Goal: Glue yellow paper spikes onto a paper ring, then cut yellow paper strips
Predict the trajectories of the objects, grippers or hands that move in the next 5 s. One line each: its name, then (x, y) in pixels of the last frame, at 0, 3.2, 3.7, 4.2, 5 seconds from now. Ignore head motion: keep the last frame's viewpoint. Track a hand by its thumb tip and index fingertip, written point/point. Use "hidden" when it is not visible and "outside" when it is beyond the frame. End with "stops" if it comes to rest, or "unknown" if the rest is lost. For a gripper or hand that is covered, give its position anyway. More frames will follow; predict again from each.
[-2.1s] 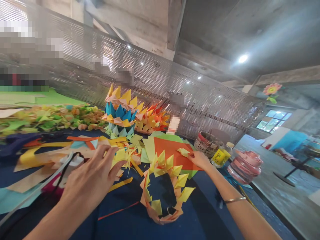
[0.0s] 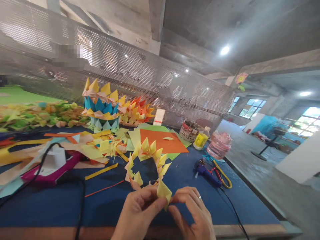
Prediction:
dark blue glue gun: (208, 174) hidden hidden (207, 210) (203, 168)
folded yellow paper spike: (164, 193) (168, 186) (167, 185) (164, 182) (142, 168)
left hand: (169, 198)/(171, 200) (170, 177)/(166, 185) (170, 174)/(164, 182) (166, 171)/(163, 180) (140, 161)/(140, 168)

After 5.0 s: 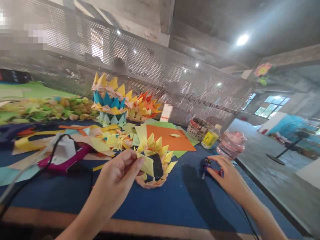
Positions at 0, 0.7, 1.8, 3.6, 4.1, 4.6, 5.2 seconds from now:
folded yellow paper spike: (146, 165) (153, 158) (151, 175) (158, 183) hidden hidden (152, 198)
left hand: (145, 158)/(144, 164) (154, 154)/(151, 161) (148, 173)/(153, 174) (151, 181)/(159, 185) unknown
right hand: (209, 167)/(208, 158) (157, 191)/(150, 193) (151, 202)/(148, 188) (158, 204)/(150, 205) unknown

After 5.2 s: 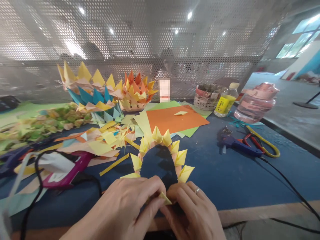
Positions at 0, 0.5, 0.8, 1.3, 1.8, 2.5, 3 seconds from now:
left hand: (160, 194)/(156, 208) (151, 202)/(161, 198) (156, 199)/(165, 195) (156, 196)/(166, 188) (156, 197)/(164, 198) (154, 195)/(166, 190) (154, 199)/(166, 184)
right hand: (165, 201)/(168, 204) (165, 200)/(165, 207) (166, 200)/(164, 205) (170, 204)/(167, 207) (170, 205)/(166, 208) (170, 211)/(164, 200) (189, 214)/(179, 195)

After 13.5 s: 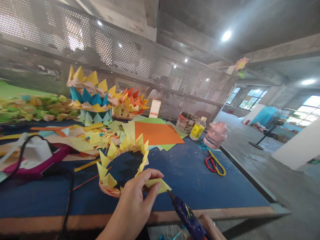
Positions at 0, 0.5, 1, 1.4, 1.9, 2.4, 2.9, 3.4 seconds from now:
dark blue glue gun: hidden hidden (204, 179) (202, 159) (204, 165) stops
folded yellow paper spike: (158, 185) (157, 185) (159, 201) (147, 202) (143, 195) (137, 199) (131, 194) (124, 186)
left hand: (158, 181)/(162, 178) (157, 181)/(161, 178) (157, 198)/(162, 193) (145, 199)/(150, 195) (141, 192)/(147, 187) (137, 195)/(144, 188) (133, 194)/(138, 192) (126, 183)/(130, 185)

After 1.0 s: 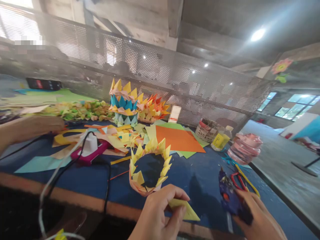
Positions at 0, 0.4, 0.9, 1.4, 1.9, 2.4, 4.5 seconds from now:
paper ring with yellow spikes: (150, 168) (150, 168) (150, 168) (150, 168) (150, 168) (150, 168) (159, 166)
dark blue glue gun: (232, 199) (228, 175) (230, 182) stops
folded yellow paper spike: (185, 210) (175, 208) (171, 200) (165, 202) (161, 196) (155, 187) (149, 181)
left hand: (184, 207)/(188, 202) (174, 204)/(178, 201) (169, 197)/(174, 193) (165, 198)/(171, 193) (164, 197)/(166, 196) (157, 184)/(160, 187) (149, 176)/(147, 184)
right hand: (234, 201)/(232, 186) (226, 176)/(229, 172) (208, 201)/(201, 194) (182, 212)/(179, 221) (177, 212)/(173, 219) (170, 210)/(162, 216) unknown

